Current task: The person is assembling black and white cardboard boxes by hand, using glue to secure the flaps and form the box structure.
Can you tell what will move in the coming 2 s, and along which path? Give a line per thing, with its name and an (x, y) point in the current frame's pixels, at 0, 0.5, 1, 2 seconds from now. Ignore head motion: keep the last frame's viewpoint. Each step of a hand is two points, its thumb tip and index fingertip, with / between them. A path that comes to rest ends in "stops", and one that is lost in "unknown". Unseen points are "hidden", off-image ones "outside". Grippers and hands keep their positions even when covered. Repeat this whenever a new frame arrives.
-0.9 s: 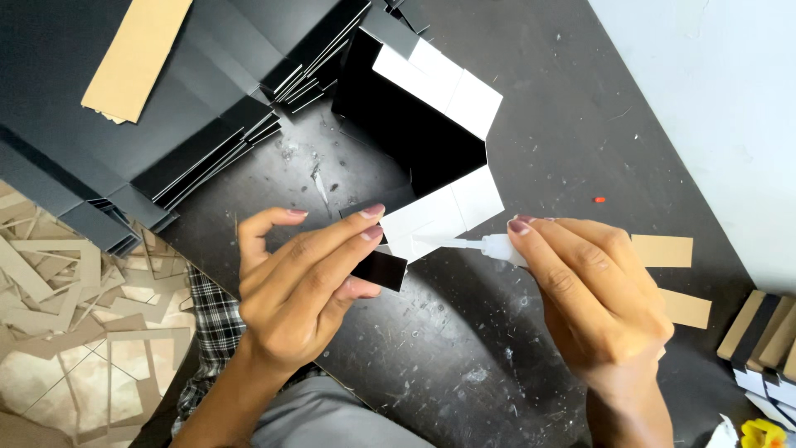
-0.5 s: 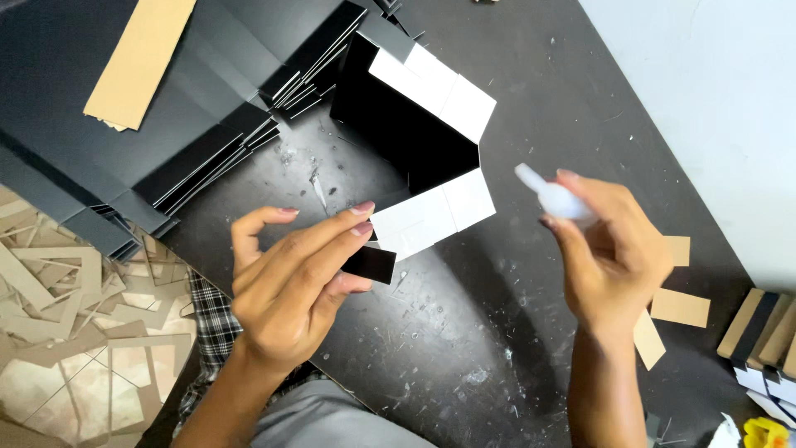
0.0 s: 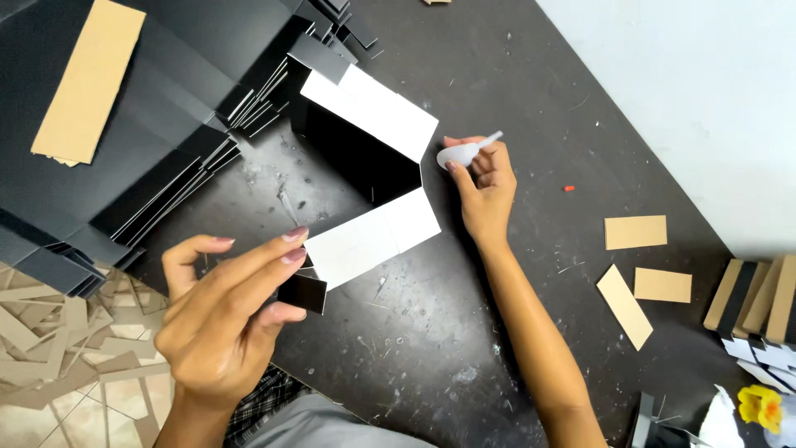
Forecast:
black and white cardboard box: (361, 174) (358, 171) (351, 173) (374, 184)
small translucent glue bottle: (460, 154) (443, 157) stops
left hand: (299, 307)/(297, 258) (309, 293)/(302, 256) (323, 284)/(305, 259) (310, 295)/(312, 282)
right hand: (451, 162)/(464, 148) (539, 200)/(536, 185) (369, 268)/(368, 232) (369, 286)/(363, 263)

